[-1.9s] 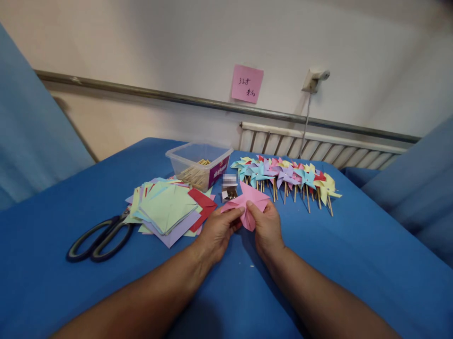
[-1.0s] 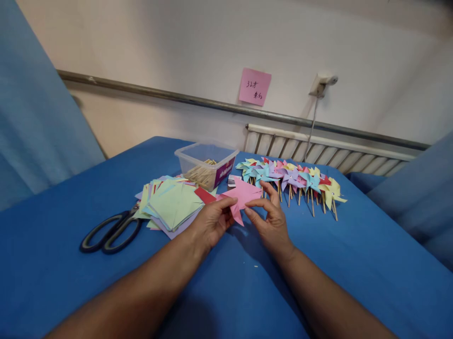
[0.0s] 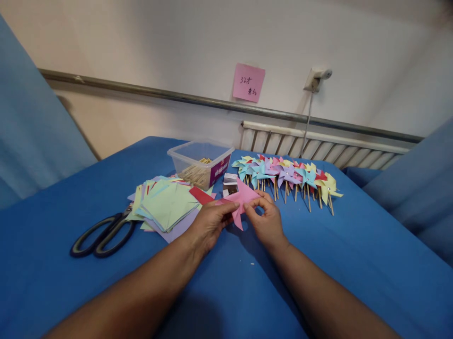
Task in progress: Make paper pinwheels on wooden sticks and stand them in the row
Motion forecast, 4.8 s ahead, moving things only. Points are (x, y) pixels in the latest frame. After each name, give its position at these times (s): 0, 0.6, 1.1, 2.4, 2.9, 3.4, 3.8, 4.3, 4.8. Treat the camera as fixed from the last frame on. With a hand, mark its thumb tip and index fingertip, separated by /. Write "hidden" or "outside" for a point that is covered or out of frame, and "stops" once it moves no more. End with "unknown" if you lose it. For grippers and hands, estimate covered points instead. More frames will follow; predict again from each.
pink paper pinwheel: (241, 202) (241, 201) (241, 216) (236, 201) (235, 200) (239, 202) (240, 203) stops
left hand: (241, 205)/(236, 206) (242, 206)/(236, 206) (241, 220)/(240, 218) (234, 200)/(234, 196) (236, 201)/(232, 201) (242, 205)/(235, 207) (243, 206)/(240, 206) unknown
right hand: (247, 206)/(248, 211) (246, 206)/(248, 212) (244, 215)/(244, 199) (249, 211)/(254, 189) (242, 209)/(242, 212) (244, 205)/(247, 211) (243, 206)/(247, 213) (250, 200)/(252, 196) (244, 206)/(249, 198)

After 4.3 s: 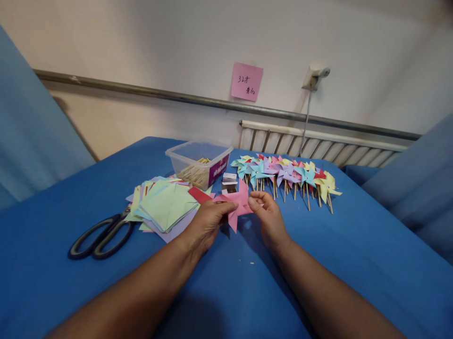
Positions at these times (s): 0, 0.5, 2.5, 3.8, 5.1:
pink paper pinwheel: (239, 203) (241, 205) (219, 185) (219, 186) (225, 188)

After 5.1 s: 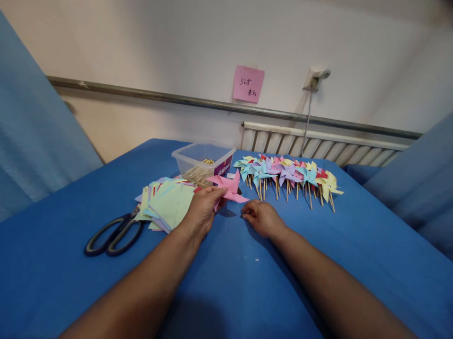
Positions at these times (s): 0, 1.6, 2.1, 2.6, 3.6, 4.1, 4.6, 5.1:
right hand: (246, 216)/(242, 214) (245, 219)/(240, 221) (248, 221)/(241, 222) (245, 223)/(241, 226) (253, 221)/(250, 223) (252, 217)/(251, 222) stops

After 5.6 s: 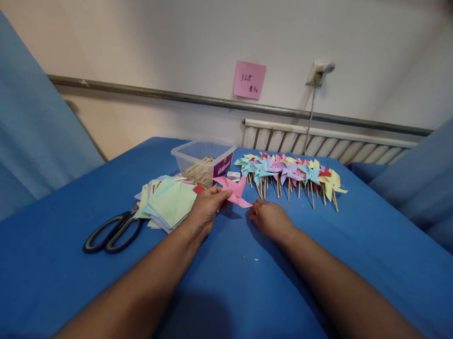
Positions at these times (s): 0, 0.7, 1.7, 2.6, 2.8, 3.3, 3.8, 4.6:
pink paper pinwheel: (234, 189) (244, 197) (245, 198) (245, 198) (245, 199) (246, 198) (249, 198) (250, 201)
left hand: (234, 192)/(225, 199) (246, 199)/(239, 205) (250, 203)/(245, 206) (250, 202)/(246, 207) (249, 203)/(245, 207) (247, 205)/(248, 206) (248, 205)/(246, 209) (249, 206)/(245, 211)
right hand: (253, 215)/(252, 218) (248, 205)/(247, 207) (254, 206)/(252, 207) (255, 205)/(253, 208) (255, 205)/(253, 208) (254, 206)/(253, 207) (251, 204)/(260, 189) (252, 204)/(253, 202)

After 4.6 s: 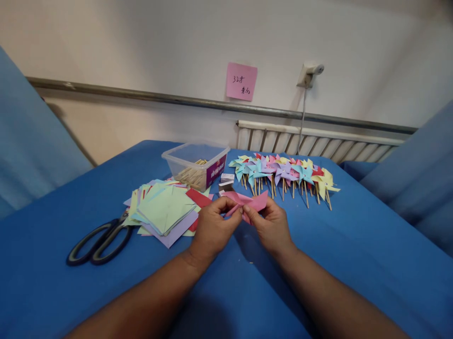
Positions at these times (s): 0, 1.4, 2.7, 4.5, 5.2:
pink paper pinwheel: (243, 204) (235, 199) (231, 199) (242, 222) (228, 196)
left hand: (242, 209)/(238, 214) (242, 207)/(236, 200) (235, 200)/(234, 205) (244, 214)/(238, 221) (228, 199)/(224, 200)
right hand: (245, 207)/(246, 205) (245, 216)/(233, 206) (245, 215)/(234, 202) (186, 177)/(189, 175) (251, 203)/(256, 206)

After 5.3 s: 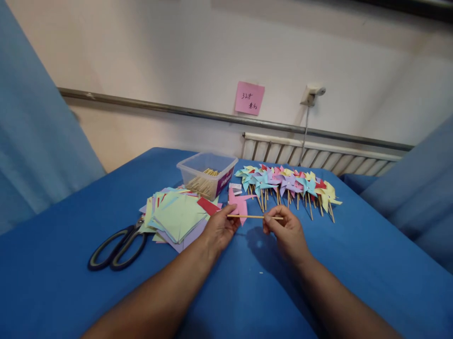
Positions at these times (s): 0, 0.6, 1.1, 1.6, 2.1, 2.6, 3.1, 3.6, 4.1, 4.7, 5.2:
pink paper pinwheel: (239, 204) (241, 207) (246, 207) (250, 213) stops
wooden stick: (256, 217) (246, 237) (257, 236) (267, 243) (262, 243) stops
left hand: (239, 207)/(234, 209) (242, 208)/(237, 211) (247, 208)/(241, 215) (252, 213)/(247, 218) (253, 214)/(247, 218) (254, 215)/(248, 220) (253, 216)/(247, 222) (254, 217)/(247, 222) (254, 218)/(249, 224) (255, 216)/(249, 220) (256, 216)/(250, 219)
right hand: (263, 218)/(267, 221) (244, 239)/(246, 241) (251, 225)/(249, 232) (258, 216)/(257, 225) (254, 219)/(255, 230) (253, 222)/(254, 230) (252, 223)/(254, 229) (251, 223)/(255, 228) stops

